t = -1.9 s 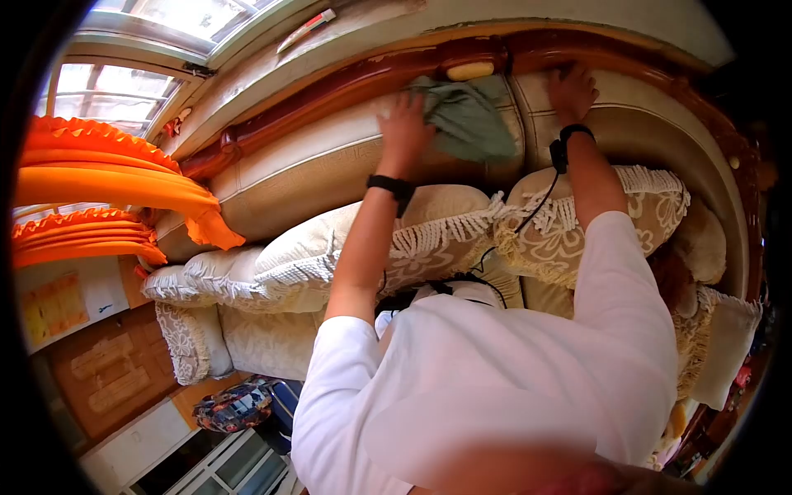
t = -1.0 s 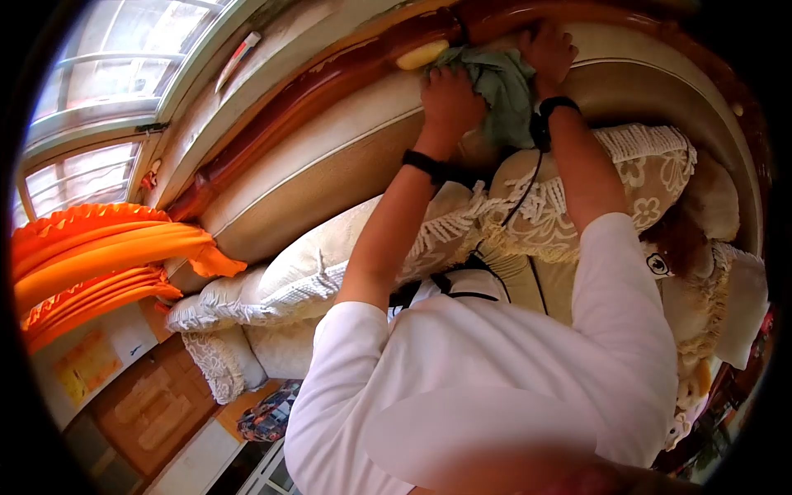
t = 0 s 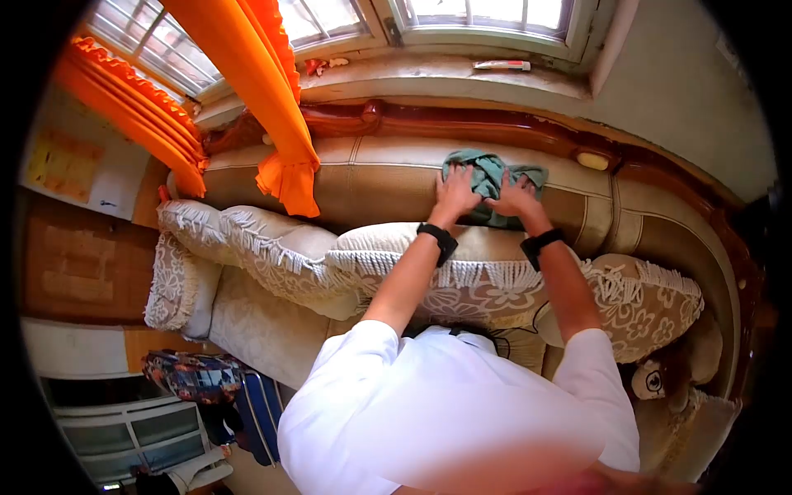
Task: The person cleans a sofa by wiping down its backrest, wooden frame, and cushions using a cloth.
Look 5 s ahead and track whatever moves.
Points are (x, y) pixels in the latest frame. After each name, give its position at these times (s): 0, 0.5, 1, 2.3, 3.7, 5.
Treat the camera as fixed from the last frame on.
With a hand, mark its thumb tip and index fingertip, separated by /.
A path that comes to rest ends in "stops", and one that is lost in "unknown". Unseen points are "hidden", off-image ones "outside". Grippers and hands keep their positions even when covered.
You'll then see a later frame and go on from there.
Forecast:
green cloth: (490, 184) (454, 176) (355, 165) (328, 152) (378, 145) (326, 113)
orange ruffled curtain: (260, 87) (260, 87) (260, 87) (248, 128) (250, 119) (254, 96)
left hand: (475, 183)/(462, 155) (411, 172)/(407, 153) (323, 154)/(318, 136) (281, 144)/(273, 143) stops
right hand: (484, 202)/(508, 165) (469, 191)/(480, 153) (366, 186)/(377, 161) (343, 146)/(354, 140) (389, 149)/(406, 134) (328, 116)/(317, 103)

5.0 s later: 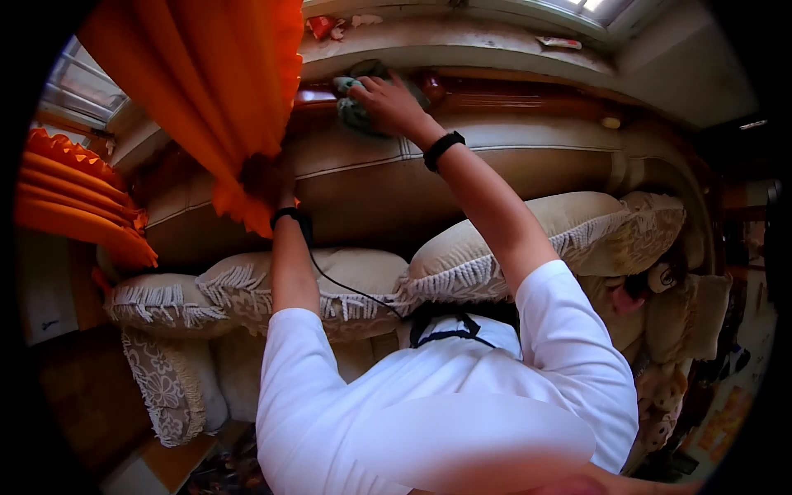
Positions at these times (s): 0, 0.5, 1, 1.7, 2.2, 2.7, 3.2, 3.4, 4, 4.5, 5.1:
green cloth: (366, 99) (444, 108) (520, 218) (230, 138) (261, 98) (344, 98) (328, 97) (357, 110) (322, 111) (342, 168) (320, 107)
orange ruffled curtain: (223, 93) (249, 112) (494, 48) (484, 93) stops
left hand: (276, 151)/(259, 153) (322, 168)/(321, 171) (490, 179)/(492, 175) (234, 133)/(211, 124) (296, 88)/(280, 74) (352, 108)/(346, 79) (340, 84)/(302, 75) (373, 108)/(342, 83) (329, 100)/(308, 83) (338, 149)/(323, 142) (338, 119)/(319, 95)
right hand: (369, 103)/(351, 86) (435, 124)/(431, 104) (519, 212)/(523, 180) (397, 159)/(401, 129) (408, 128)/(415, 117) (410, 128)/(417, 123) (411, 127)/(419, 116) (407, 129)/(418, 116) (407, 129)/(415, 120) (408, 131)/(416, 122) (458, 119)/(445, 111)

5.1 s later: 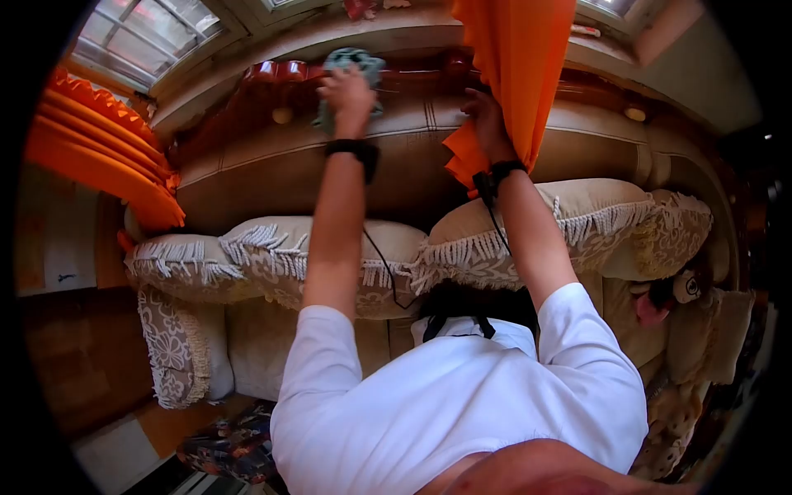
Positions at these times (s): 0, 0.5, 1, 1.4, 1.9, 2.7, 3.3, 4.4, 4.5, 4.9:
green cloth: (351, 78) (362, 99) (390, 104) (397, 104) (402, 96) (406, 126) (410, 125) (266, 131) (269, 133) (383, 113)
left hand: (368, 89)/(352, 68) (381, 107)/(360, 95) (402, 108)/(380, 97) (413, 113)/(404, 98) (411, 118)/(397, 88) (402, 155)/(392, 123) (395, 154)/(390, 128) (248, 157)/(239, 151) (248, 157)/(239, 151) (258, 154)/(247, 149)
right hand: (480, 92)/(468, 86) (441, 130)/(441, 120) (427, 127)/(429, 116) (423, 109)/(436, 103) (400, 103)/(411, 82) (421, 116)/(422, 100) (425, 158)/(415, 111) (283, 131)/(264, 125) (286, 132)/(268, 124) (387, 140)/(390, 115)

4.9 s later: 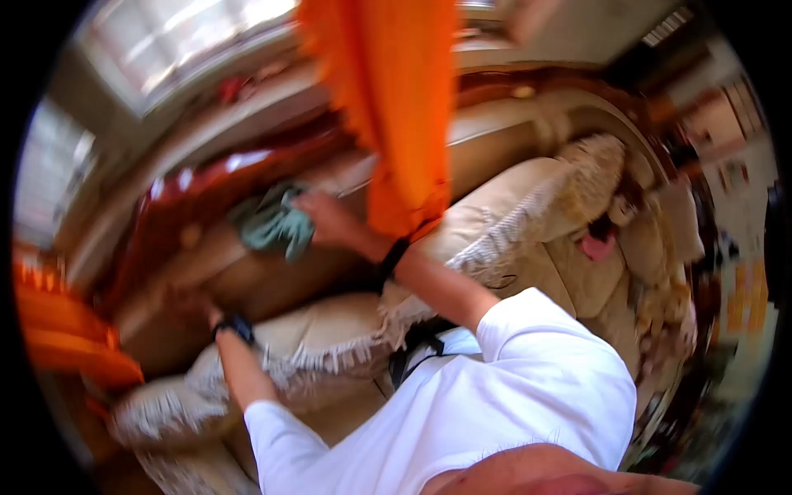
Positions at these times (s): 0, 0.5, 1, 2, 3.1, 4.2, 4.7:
green cloth: (275, 220) (333, 275) (460, 282) (555, 295) (550, 303) (541, 308) (525, 304)
left hand: (178, 307)/(166, 305) (196, 305)/(201, 302) (485, 267)/(489, 244) (548, 289)/(546, 281) (538, 259)/(539, 250) (534, 303)/(543, 299) (524, 304)/(532, 293)
right hand: (291, 245)/(283, 219) (373, 293)/(346, 269) (469, 282)/(471, 266) (566, 298)/(570, 292) (554, 302)/(558, 301) (538, 322)/(541, 311) (532, 319)/(534, 308)

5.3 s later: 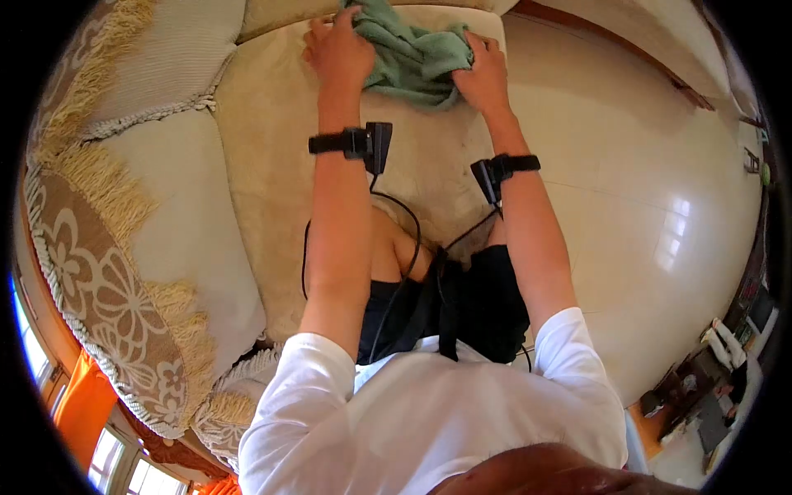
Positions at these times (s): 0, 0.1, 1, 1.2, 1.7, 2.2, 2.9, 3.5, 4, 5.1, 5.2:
green cloth: (411, 57) (415, 63) (440, 48) (358, 59) (327, 169) (364, 148) (353, 193) (332, 171) (304, 173) (348, 196) (327, 193)
left hand: (367, 40)/(356, 13) (377, 48)/(362, 23) (375, 51)/(383, 32) (287, 79)/(292, 63) (307, 156)/(299, 144) (311, 165)/(309, 150) (301, 217)/(299, 208) (314, 207)/(311, 179) (317, 173)/(301, 132) (286, 203)/(267, 179) (277, 184)/(257, 157)
right hand: (462, 61)/(475, 27) (474, 49)/(493, 21) (479, 35)/(497, 10) (408, 47)/(403, 14) (391, 150)/(376, 130) (406, 121)/(403, 96) (389, 188)/(384, 171) (393, 206)/(405, 185) (369, 202)/(382, 185) (442, 225)/(430, 183) (433, 238)/(416, 204)

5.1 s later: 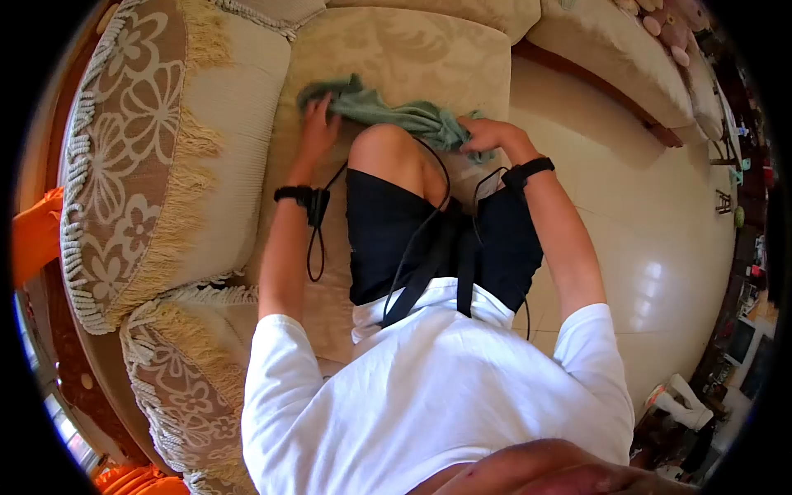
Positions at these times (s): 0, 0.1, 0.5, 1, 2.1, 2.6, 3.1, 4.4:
green cloth: (390, 113) (377, 102) (379, 73) hidden (715, 267) hidden hidden hidden
left hand: (338, 105)/(331, 83) (339, 87)/(330, 66) (322, 100)/(310, 82) unknown
right hand: (457, 151)/(450, 125) (452, 153)/(440, 131) (438, 52)/(433, 31) unknown

